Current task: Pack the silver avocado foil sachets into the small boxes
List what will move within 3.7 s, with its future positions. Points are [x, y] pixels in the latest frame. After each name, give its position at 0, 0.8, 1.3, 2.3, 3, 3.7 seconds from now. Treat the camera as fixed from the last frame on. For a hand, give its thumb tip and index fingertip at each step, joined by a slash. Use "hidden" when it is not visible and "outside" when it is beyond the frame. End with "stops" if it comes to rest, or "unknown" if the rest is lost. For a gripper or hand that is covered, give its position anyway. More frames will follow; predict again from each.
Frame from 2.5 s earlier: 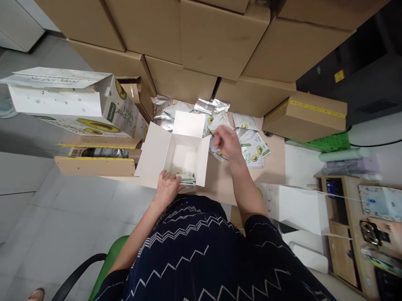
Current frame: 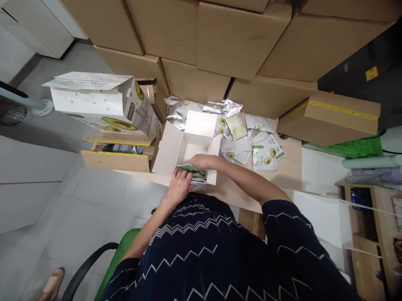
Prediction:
silver sachet with yellow label: [236, 127] [236, 127] [236, 123] [231, 130] [196, 170] [195, 166]
left hand: [194, 183]/[191, 176] [194, 181]/[192, 176] [193, 180]/[192, 177] [194, 181]/[192, 178] [189, 173]/[191, 164] [185, 170]/[189, 166]
right hand: [194, 169]/[194, 171] [233, 140]/[231, 140] [233, 134]/[237, 129] [246, 131]/[241, 131] [194, 169]/[193, 169] [219, 135]/[212, 134]

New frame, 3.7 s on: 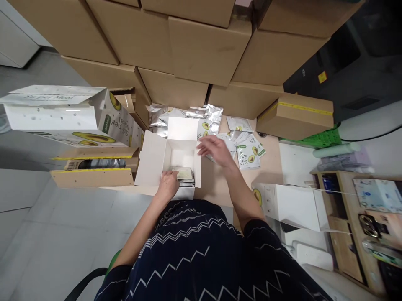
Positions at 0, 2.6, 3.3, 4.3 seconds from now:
silver avocado sachet: [229, 145] [174, 169] [184, 171] [184, 173]
silver avocado sachet: [248, 156] [248, 156] [248, 156] [236, 136]
right hand: [202, 140]/[196, 140] [188, 169]/[183, 172] [192, 148]/[188, 149] [257, 131]/[259, 126]

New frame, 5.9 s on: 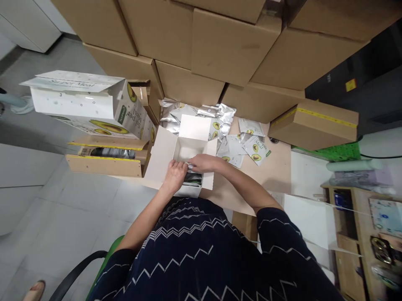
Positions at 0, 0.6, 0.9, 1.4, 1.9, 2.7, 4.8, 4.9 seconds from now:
silver avocado sachet: [256, 150] [255, 146] [249, 144] [246, 133] [195, 137] [188, 157] [191, 165] [191, 165]
right hand: [192, 169]/[189, 169] [239, 144]/[254, 143] [244, 157]/[246, 152] [259, 137]/[256, 135] [211, 141]/[203, 134] [207, 157]/[200, 157] [221, 150]/[228, 143] [224, 151]/[226, 146]

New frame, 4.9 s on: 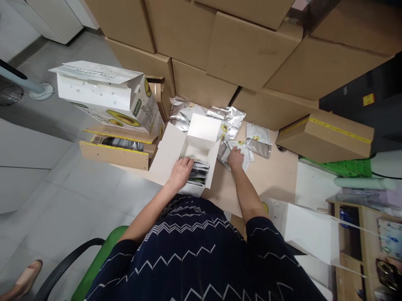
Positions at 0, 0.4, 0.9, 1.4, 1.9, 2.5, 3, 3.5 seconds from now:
silver avocado sachet: [241, 155] [244, 124] [189, 155] [192, 155] [192, 158] [196, 158] stops
left hand: [187, 167]/[192, 162] [187, 166]/[193, 162] [188, 166]/[194, 160] [186, 166]/[193, 155] [191, 167]/[193, 157] [191, 159]/[192, 160] [190, 164]/[191, 167] [188, 166]/[191, 166]
right hand: [230, 153]/[233, 148] [259, 133]/[253, 124] [199, 154]/[193, 155] [200, 159]/[196, 160] [199, 172]/[195, 157] [200, 166]/[197, 162] [214, 139]/[210, 136] [222, 161]/[223, 152]

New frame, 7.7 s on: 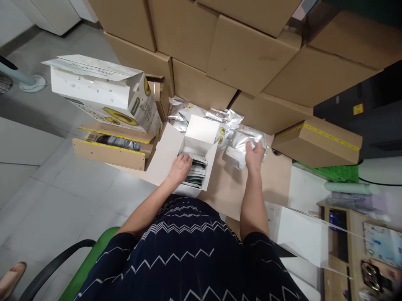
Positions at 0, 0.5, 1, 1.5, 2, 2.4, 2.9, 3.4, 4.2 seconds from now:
silver foil sachet: [242, 146] [194, 159] [192, 152] [191, 148] [190, 152] [192, 153] [195, 153] [195, 154] hidden
silver avocado sachet: [222, 134] [222, 134] [222, 134] [222, 134] [222, 134] [222, 134] [222, 134] [225, 136] [199, 142]
left hand: [186, 163]/[190, 164] [192, 159]/[193, 158] [190, 163]/[192, 165] [187, 163]/[189, 164] [187, 161]/[190, 162] [188, 158]/[191, 155] [187, 161]/[190, 163] stops
right hand: [248, 141]/[248, 139] [201, 146]/[196, 142] [194, 157]/[193, 157] [197, 156]/[198, 155] [199, 155]/[197, 157] [198, 156]/[194, 160] [221, 125]/[221, 126] [218, 144]/[222, 144] [213, 144]/[206, 143]

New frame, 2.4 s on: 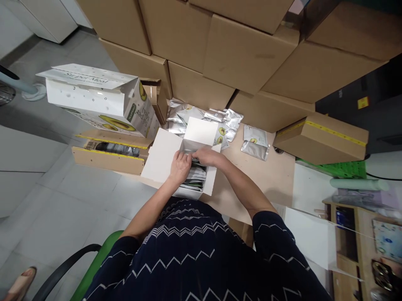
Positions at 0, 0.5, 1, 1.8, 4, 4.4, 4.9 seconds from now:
silver avocado sachet: [222, 135] [222, 135] [224, 137] [197, 146] [198, 155] stops
silver foil sachet: hidden hidden hidden hidden [219, 163] [219, 161] [241, 133]
left hand: [188, 161]/[191, 157] [187, 164]/[190, 166] [187, 164]/[190, 166] [188, 165]/[189, 166] [185, 164]/[193, 155] stops
right hand: [198, 158]/[194, 163] [220, 126]/[220, 127] [218, 145]/[222, 145] [212, 147]/[205, 146] [225, 162]/[228, 160] [220, 174]/[220, 166] [254, 146]/[246, 142]

